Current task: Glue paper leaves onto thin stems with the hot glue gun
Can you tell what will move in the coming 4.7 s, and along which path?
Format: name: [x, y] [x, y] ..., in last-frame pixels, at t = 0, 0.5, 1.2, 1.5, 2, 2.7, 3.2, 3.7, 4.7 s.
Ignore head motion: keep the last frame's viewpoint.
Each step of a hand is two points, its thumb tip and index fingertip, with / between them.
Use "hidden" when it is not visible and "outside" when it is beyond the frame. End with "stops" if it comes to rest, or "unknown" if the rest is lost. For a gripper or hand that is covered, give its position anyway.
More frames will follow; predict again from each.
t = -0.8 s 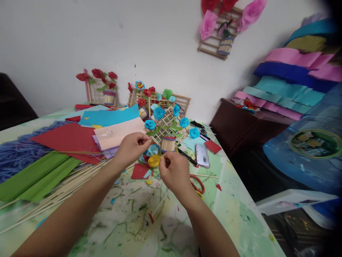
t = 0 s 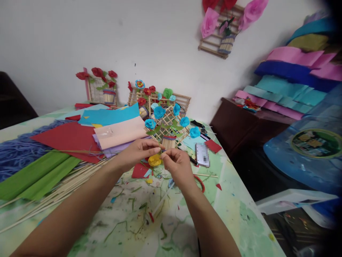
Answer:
left hand: [162, 150]/[164, 150] [161, 150]/[155, 154] [159, 151]/[151, 156] [161, 148]/[150, 156] [160, 147]/[153, 152] [159, 148]/[149, 154] [162, 150]/[157, 153] [159, 147]/[155, 153] [161, 152]/[157, 158]
right hand: [162, 155]/[163, 162] [161, 155]/[160, 165] [157, 159]/[155, 168] [157, 159]/[154, 165] [159, 156]/[155, 163] [156, 160]/[154, 169] [161, 156]/[157, 160] [166, 152]/[163, 157] [164, 154]/[162, 159]

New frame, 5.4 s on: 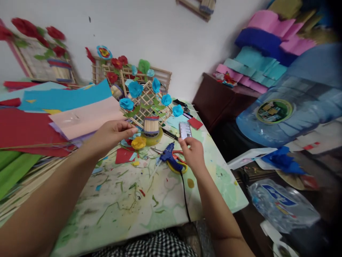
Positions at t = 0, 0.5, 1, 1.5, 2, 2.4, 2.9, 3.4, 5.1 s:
thin green stem: [136, 131] [140, 135] [144, 138] [149, 143] [149, 144] [149, 144] [149, 144] [149, 144] [145, 141]
blue hot glue gun: [170, 156] [168, 154] [178, 149] [162, 158] [162, 157] [163, 155] [163, 155] [163, 154] [174, 150]
right hand: [179, 139]/[180, 148] [168, 162]/[171, 155] [177, 160]/[175, 154] [164, 166]/[162, 167] [163, 166]/[161, 169] [164, 164]/[163, 169] [164, 166]/[163, 170] [163, 166]/[163, 170] [174, 161]/[178, 159]

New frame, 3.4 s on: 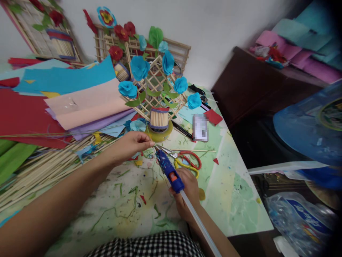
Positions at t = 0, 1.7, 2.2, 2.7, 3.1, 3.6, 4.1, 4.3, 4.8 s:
thin green stem: [154, 145] [149, 142] [133, 135] [138, 142] [142, 147] [144, 139] [145, 142] [144, 142] [140, 139]
blue hot glue gun: [169, 171] [186, 160] [185, 183] stops
left hand: [156, 143]/[149, 149] [151, 139]/[145, 145] [135, 133]/[132, 137] unknown
right hand: [169, 182]/[169, 182] [183, 166]/[189, 164] [189, 160]/[189, 155] [164, 135]/[158, 137] [158, 142]/[153, 143] [160, 139]/[158, 144] [158, 146]/[155, 151] [157, 149]/[153, 153] [154, 153]/[150, 157]

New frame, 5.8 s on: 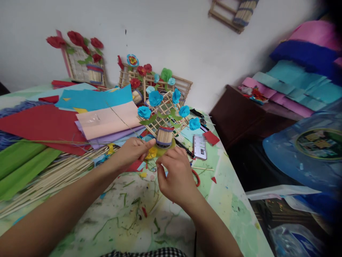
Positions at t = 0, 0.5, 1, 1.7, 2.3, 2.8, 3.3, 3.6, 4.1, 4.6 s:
thin green stem: [140, 141] [136, 138] [136, 138] [148, 140] [147, 145] [145, 149] [149, 148] [149, 145] [143, 140] [143, 140]
left hand: [157, 141]/[141, 161] [153, 135]/[140, 156] [151, 134]/[142, 152] [156, 145]/[152, 150] [155, 148]/[151, 154] [151, 152]/[148, 157] [153, 151]/[150, 156] [154, 151]/[150, 155] [158, 147]/[149, 153] [158, 146]/[143, 155]
right hand: [160, 165]/[157, 169] [153, 174]/[150, 174] [159, 160]/[159, 167] [159, 154]/[157, 161] [154, 162]/[153, 167] [153, 168]/[155, 176] [156, 162]/[156, 166] [159, 158]/[159, 164] [160, 159]/[158, 163] [158, 160]/[157, 164]

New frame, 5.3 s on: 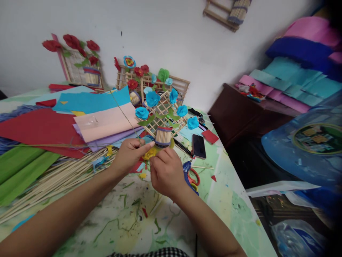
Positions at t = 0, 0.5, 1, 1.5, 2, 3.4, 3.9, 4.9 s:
thin green stem: [136, 136] [135, 136] [154, 149] [152, 154] [150, 157] [153, 155] [154, 161] [151, 188]
left hand: [156, 144]/[141, 156] [149, 137]/[138, 150] [159, 151]/[157, 150] [158, 150]/[156, 151] [155, 149]/[151, 151] [152, 153]/[157, 148] [160, 158]/[158, 157] [150, 188]/[152, 183]
right hand: [151, 162]/[152, 167] [153, 160]/[154, 166] [161, 153]/[162, 160] [156, 156]/[153, 161] [152, 161]/[154, 161] [154, 165]/[154, 170] [157, 162]/[157, 171] [156, 189]/[156, 199]

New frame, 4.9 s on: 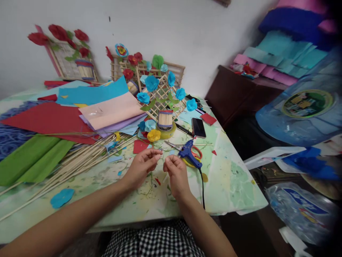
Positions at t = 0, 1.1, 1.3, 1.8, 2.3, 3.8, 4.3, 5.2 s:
thin green stem: [162, 156] [160, 164] [160, 164] [160, 162] [156, 157] [134, 126] [115, 112] [129, 118]
small green paper leaf: hidden hidden hidden hidden hidden hidden [162, 149] [153, 154]
left hand: [162, 155]/[162, 153] [163, 163]/[161, 166] [162, 162]/[160, 166] [161, 162]/[159, 164] [156, 158]/[156, 160] [141, 138]/[142, 148] [135, 134]/[132, 133] [139, 138]/[142, 140]
right hand: [166, 157]/[168, 165] [162, 164]/[164, 167] [162, 163]/[164, 168] [162, 161]/[163, 167] [163, 164]/[160, 169] [163, 146]/[164, 148] [166, 146]/[166, 147] [154, 158]/[153, 160]

